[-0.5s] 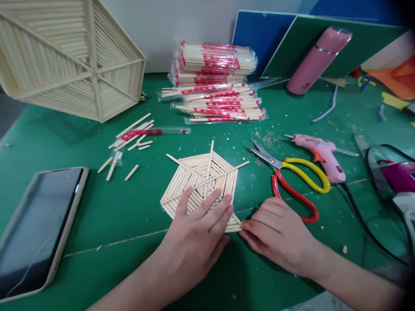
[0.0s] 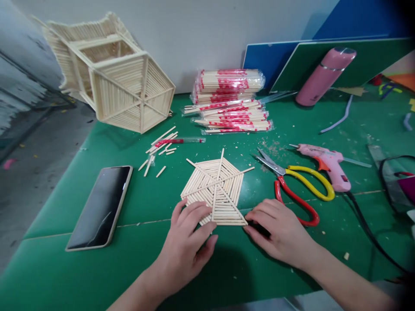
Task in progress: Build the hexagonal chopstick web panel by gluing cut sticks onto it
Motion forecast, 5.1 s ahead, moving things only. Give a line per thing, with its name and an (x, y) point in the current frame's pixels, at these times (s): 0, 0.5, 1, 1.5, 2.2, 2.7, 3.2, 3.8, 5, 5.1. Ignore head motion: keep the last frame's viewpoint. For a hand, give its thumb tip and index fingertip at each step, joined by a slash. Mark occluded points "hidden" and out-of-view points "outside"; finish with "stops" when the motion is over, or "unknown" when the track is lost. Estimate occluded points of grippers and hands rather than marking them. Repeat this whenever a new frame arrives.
left hand: (212, 233)/(218, 229) (215, 232)/(220, 228) (214, 232)/(219, 228) (213, 232)/(218, 230) (213, 233)/(219, 230) (213, 233)/(219, 229) (213, 232)/(218, 229) (237, 225)/(241, 217) (242, 227)/(244, 221) (242, 226)/(244, 221)

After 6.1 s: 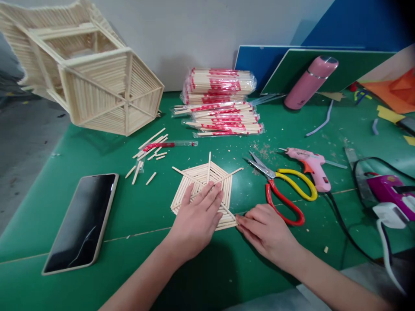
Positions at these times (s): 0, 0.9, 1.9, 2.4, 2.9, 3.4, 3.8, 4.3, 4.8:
left hand: (222, 211)/(225, 196) (221, 212)/(226, 194) (211, 234)/(215, 228) (211, 233)/(215, 230) (210, 234)/(216, 226) (209, 236)/(215, 232) (230, 232)/(234, 216) (226, 232)/(234, 215) (226, 234)/(234, 216)
right hand: (241, 226)/(235, 223) (241, 226)/(235, 222) (241, 227)/(235, 223) (241, 226)/(235, 222) (241, 227)/(235, 222) (242, 227)/(235, 222) (244, 228)/(237, 223) (243, 226)/(240, 229) (242, 226)/(241, 230)

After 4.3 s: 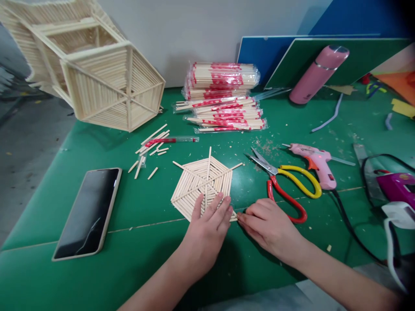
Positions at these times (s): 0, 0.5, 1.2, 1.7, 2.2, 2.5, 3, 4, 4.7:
left hand: (226, 228)/(234, 211) (226, 229)/(234, 212) (213, 219)/(225, 198) (194, 214)/(207, 201) (199, 233)/(207, 214) (200, 232)/(206, 214) (173, 221)/(170, 193) (185, 222)/(176, 198) (198, 234)/(202, 218)

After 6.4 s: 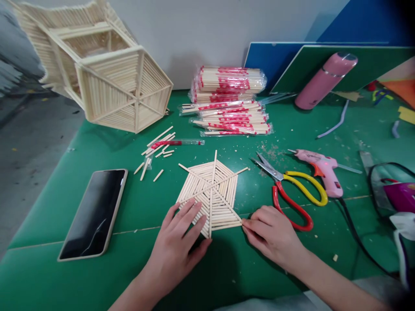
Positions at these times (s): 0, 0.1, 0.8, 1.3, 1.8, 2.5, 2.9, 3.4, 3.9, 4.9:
cut wooden chopstick piece: (227, 226) (227, 227) (227, 227) (227, 227) (217, 229) hidden hidden hidden (228, 227) (227, 226)
left hand: (204, 235)/(209, 221) (204, 235)/(209, 221) (205, 238)/(213, 225) (209, 238)/(215, 226) (209, 239)/(216, 223) (208, 238)/(216, 226) (212, 239)/(216, 226) (215, 233)/(217, 223) (217, 229)/(218, 230) (211, 235)/(214, 234)
right hand: (246, 228)/(242, 229) (246, 228)/(242, 228) (248, 228)/(242, 228) (245, 232)/(240, 225) (224, 231)/(223, 232) (222, 227)/(220, 229) (221, 227)/(221, 229) (223, 230)/(223, 229) (247, 230)/(243, 223) (246, 226)/(243, 229)

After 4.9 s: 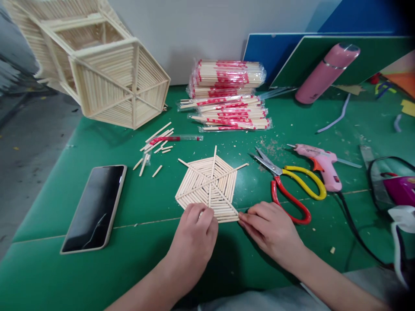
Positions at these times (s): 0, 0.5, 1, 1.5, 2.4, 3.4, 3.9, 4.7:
left hand: (209, 229)/(212, 228) (211, 228)/(214, 229) (213, 224)/(217, 232) (213, 224)/(217, 220) (214, 225)/(223, 224) unknown

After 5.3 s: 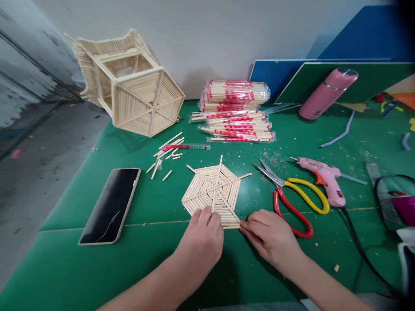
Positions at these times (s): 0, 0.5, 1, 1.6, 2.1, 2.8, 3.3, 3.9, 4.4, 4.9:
left hand: (216, 229)/(219, 227) (231, 238)/(235, 220) (215, 231)/(218, 228) (215, 232)/(218, 228) (215, 231)/(218, 228) (210, 234)/(215, 229) (212, 236)/(216, 229) (215, 230)/(220, 231) stops

